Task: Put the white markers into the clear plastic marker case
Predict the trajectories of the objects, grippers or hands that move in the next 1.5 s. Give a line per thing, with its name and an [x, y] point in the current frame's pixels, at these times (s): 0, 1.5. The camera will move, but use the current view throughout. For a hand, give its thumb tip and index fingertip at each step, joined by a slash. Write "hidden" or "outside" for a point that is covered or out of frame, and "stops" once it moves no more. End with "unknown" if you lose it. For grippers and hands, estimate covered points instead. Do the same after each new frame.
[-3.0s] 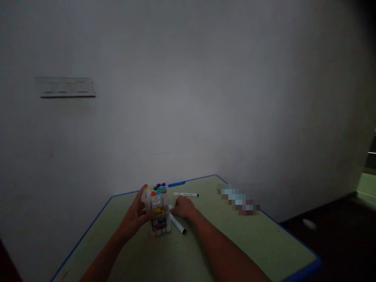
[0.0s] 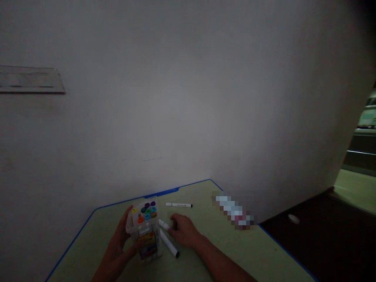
white marker with green cap: [165, 226] [173, 223]
left hand: [143, 233]/[131, 207] [147, 243]/[134, 208]

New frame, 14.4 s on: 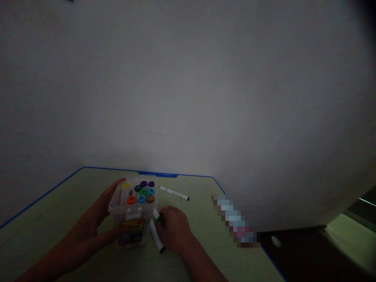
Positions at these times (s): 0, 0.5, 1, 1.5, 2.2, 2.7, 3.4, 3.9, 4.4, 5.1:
white marker with green cap: [157, 215] [157, 214] [157, 215] [157, 216] [158, 219] [159, 217] [160, 216] [160, 216] [160, 217] [166, 206]
left hand: [125, 223]/[119, 182] [125, 222]/[119, 182] [127, 222]/[121, 182] [126, 222]/[121, 182] [129, 235]/[125, 181] [128, 247]/[124, 184] [131, 238]/[125, 184] [134, 239]/[140, 204] stops

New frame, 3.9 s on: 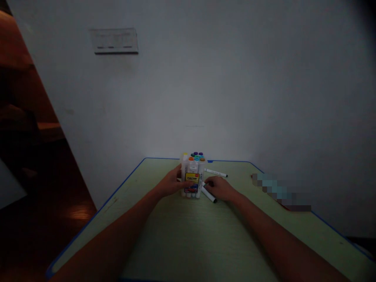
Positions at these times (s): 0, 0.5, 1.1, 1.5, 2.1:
white marker with green cap: [204, 184] [205, 186] [208, 179] [230, 140] hidden
right hand: [206, 188]/[204, 188] [205, 186]/[205, 185] [213, 183]/[211, 181] [245, 138]/[243, 140] [188, 159]/[189, 159]

